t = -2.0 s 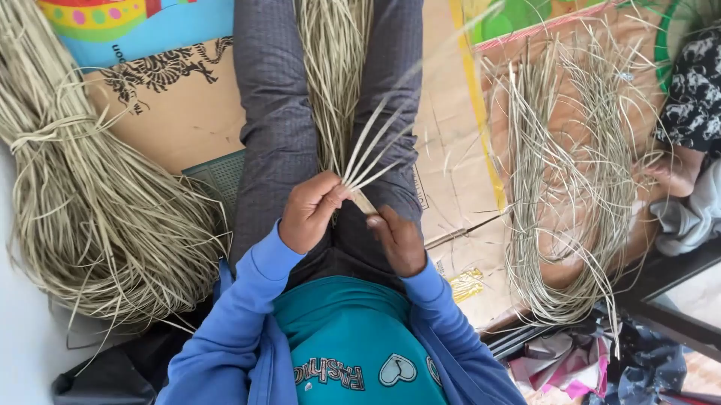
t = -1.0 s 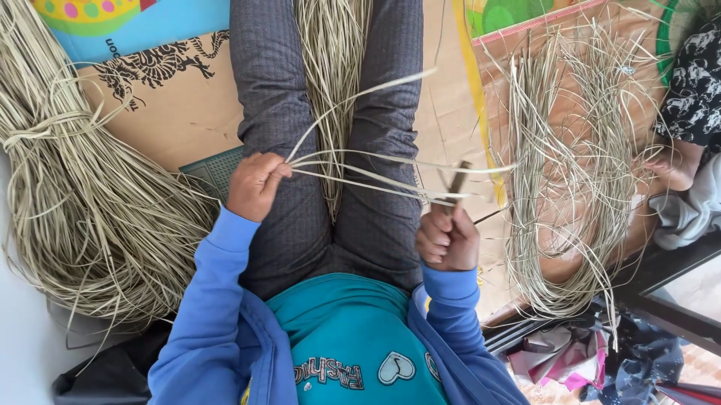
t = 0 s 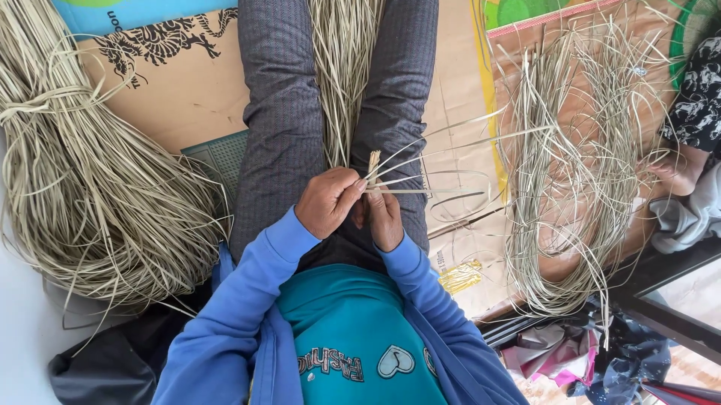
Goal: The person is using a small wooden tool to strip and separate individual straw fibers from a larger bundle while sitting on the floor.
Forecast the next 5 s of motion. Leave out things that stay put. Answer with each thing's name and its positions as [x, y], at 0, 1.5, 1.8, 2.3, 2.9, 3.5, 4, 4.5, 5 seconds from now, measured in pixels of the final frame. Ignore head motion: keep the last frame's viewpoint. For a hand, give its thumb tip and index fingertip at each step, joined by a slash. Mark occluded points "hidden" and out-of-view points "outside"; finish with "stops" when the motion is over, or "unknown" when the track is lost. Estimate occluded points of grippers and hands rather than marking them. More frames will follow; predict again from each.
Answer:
flat wooden stick tool: [373, 180] [373, 188] [374, 191] [371, 201] [497, 216] [369, 192] [363, 191] [361, 216] [503, 182]
small bunch of straw strands: [394, 177] [402, 199] [406, 203] [398, 227] [383, 202] [408, 215] [410, 217] [395, 255] [362, 184]
left hand: [361, 177]/[354, 199] [356, 187]/[352, 210] [365, 190]/[358, 210] [372, 215]/[348, 217] [309, 179]/[299, 196] [365, 193]/[348, 219] [371, 197]/[353, 222] [373, 224]/[346, 238] [277, 179]/[274, 196]
right hand: [376, 185]/[362, 200] [377, 196]/[363, 210] [381, 194]/[367, 213] [387, 207]/[381, 236] [511, 219]/[490, 239] [378, 199]/[360, 206] [375, 197]/[356, 210] [376, 220]/[373, 254] [515, 190]/[488, 202]

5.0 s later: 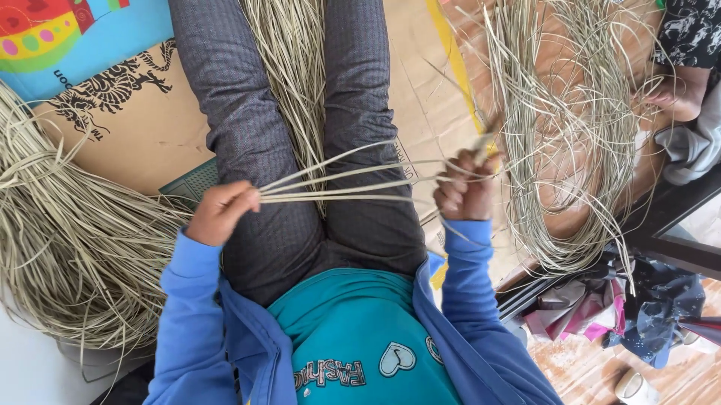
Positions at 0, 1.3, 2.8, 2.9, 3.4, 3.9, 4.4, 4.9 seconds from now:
flat wooden stick tool: [482, 149] [447, 209] [476, 126] [467, 144] [361, 172] [439, 109] [374, 178] [372, 160]
small bunch of straw strands: [338, 182] [385, 179] [382, 176] [385, 172] [387, 154] [385, 189] [381, 182] [373, 206]
left hand: [254, 195]/[256, 212] [342, 192]/[349, 187] [346, 211]/[346, 231] [352, 206]/[350, 226] [367, 205]/[358, 226] [361, 228]/[355, 252] [368, 217]/[361, 238] [365, 228]/[348, 239]
right hand: [497, 154]/[472, 172] [435, 210]/[412, 229] [466, 116]/[457, 132] [453, 131]/[440, 139] [353, 173]/[369, 190] [427, 111]/[433, 131] [360, 184]/[372, 197] [366, 177]/[384, 186]

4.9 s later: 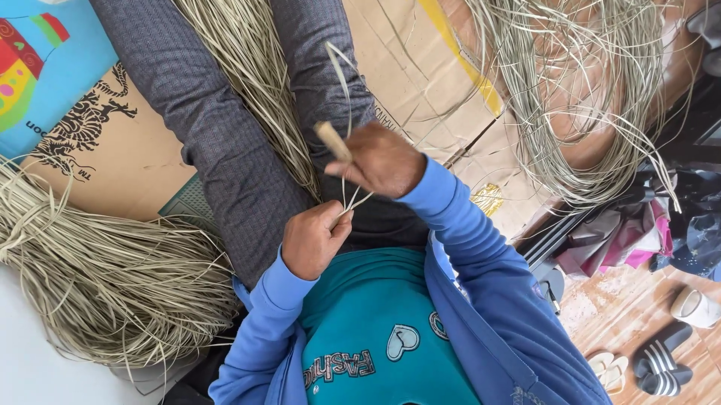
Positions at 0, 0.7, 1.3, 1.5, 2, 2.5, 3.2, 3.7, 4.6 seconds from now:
flat wooden stick tool: [336, 145] [378, 177] [349, 174] [326, 169] [430, 47] [317, 202] [416, 75] [375, 112] [325, 232]
small bunch of straw strands: [351, 191] [350, 193] [338, 203] [355, 149] [361, 184] [362, 155] [346, 184] [345, 192] [356, 158]
left hand: [352, 215]/[337, 229] [346, 209]/[336, 228] [340, 205]/[333, 223] [340, 204]/[338, 225] [335, 232]/[327, 248] [329, 212]/[319, 245] [318, 226]/[304, 262] [319, 234]/[308, 267] [319, 209]/[317, 237]
right hand: [330, 166]/[357, 168] [359, 175]/[356, 196] [328, 182]/[353, 189] [323, 173]/[347, 184] [420, 49]/[428, 76] [297, 206]/[326, 200] [394, 64]/[394, 83] [356, 99]/[377, 104] [325, 190]/[307, 183]

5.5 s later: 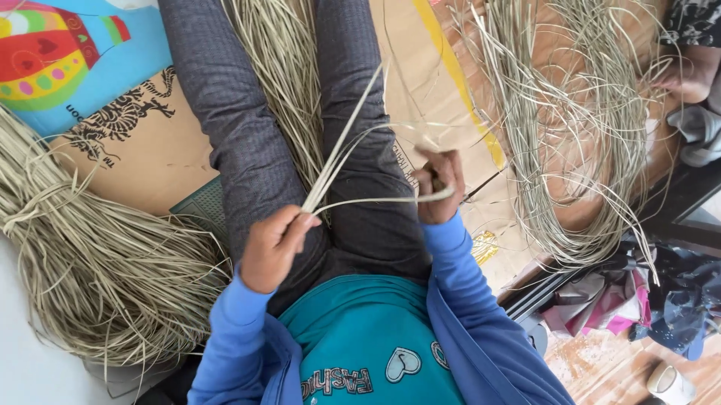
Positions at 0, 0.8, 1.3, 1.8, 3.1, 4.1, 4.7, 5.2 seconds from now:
flat wooden stick tool: [435, 180] [388, 228] [364, 179] [641, 193] [417, 161] [385, 196] [441, 137] [462, 191]
small bunch of straw strands: [336, 169] [374, 184] [350, 211] [338, 173] [311, 192] [361, 188] [365, 201] [362, 198]
left hand: [308, 217]/[317, 226] [334, 209]/[339, 199] [353, 212]/[348, 194] [235, 198]/[235, 199] [213, 216]/[210, 172] [350, 206]/[347, 211] [341, 224]/[331, 242] [344, 213]/[329, 231]
right hand: [410, 169]/[419, 143] [374, 235]/[345, 219] [351, 194]/[366, 202] [658, 174]/[616, 163] [401, 161]/[411, 177] [366, 188]/[361, 201] [429, 129]/[436, 153] [461, 180]/[418, 195]

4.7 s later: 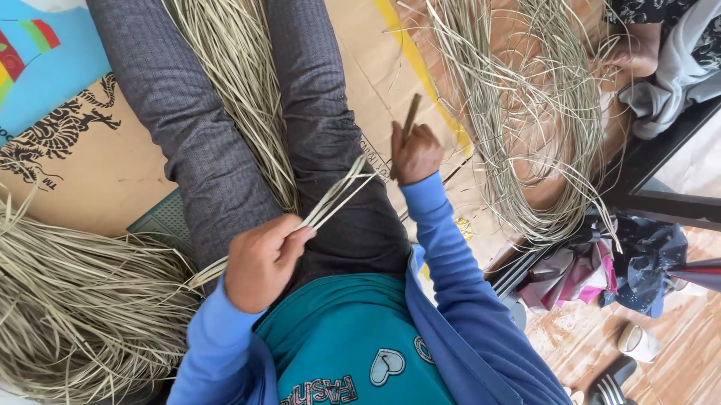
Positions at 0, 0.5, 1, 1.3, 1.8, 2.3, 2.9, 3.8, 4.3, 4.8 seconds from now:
flat wooden stick tool: [406, 129] [428, 183] [321, 189] [413, 106] [420, 162] [336, 189] [453, 112] [336, 176] [477, 100] [350, 220]
small bunch of straw strands: [332, 202] [329, 199] [318, 223] [348, 215] [328, 209] [323, 220] [341, 218] [323, 230] [328, 226] [332, 242]
left hand: [310, 229]/[302, 247] [312, 217]/[300, 237] [317, 237]/[308, 245] [332, 239]/[309, 267] [309, 219]/[290, 247] [316, 221]/[306, 241] [300, 254]/[290, 264] [315, 234]/[292, 261] [266, 266]/[242, 308] [337, 234]/[318, 261]
right hand: [393, 123]/[403, 146] [425, 171]/[387, 190] [306, 200]/[321, 205] [396, 107]/[414, 129] [403, 155]/[385, 155] [317, 195]/[341, 210] [445, 100]/[447, 122] [313, 186]/[332, 193] [465, 95]/[465, 123] [334, 215]/[327, 235]

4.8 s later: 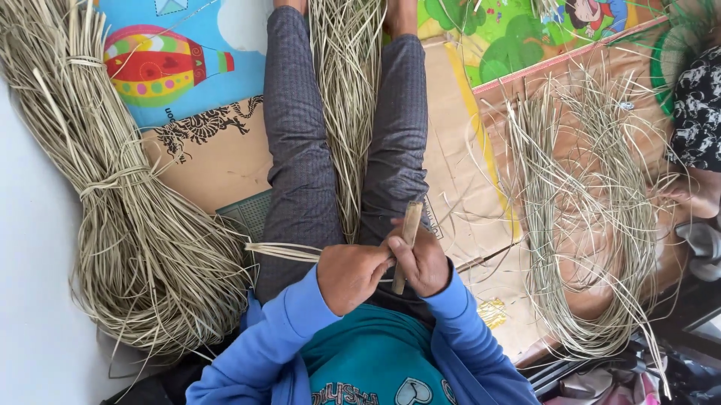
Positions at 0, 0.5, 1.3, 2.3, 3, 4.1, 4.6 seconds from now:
flat wooden stick tool: [407, 245] [393, 251] [426, 235] [510, 183] [372, 209] [396, 220] [505, 193]
small bunch of straw strands: [385, 261] [377, 249] [374, 221] [374, 217] [369, 227] [379, 249] [396, 250]
left hand: [390, 257]/[368, 274] [391, 252]/[370, 268] [364, 225]/[351, 239] [350, 235]/[342, 254] [363, 246]/[360, 246] [376, 249]/[367, 261] [377, 263]/[364, 275]
right hand: [396, 236]/[382, 253] [393, 237]/[398, 266] [417, 226]/[388, 228] [501, 170]/[499, 193] [364, 213]/[374, 219] [380, 221]/[391, 237] [495, 177]/[487, 196]

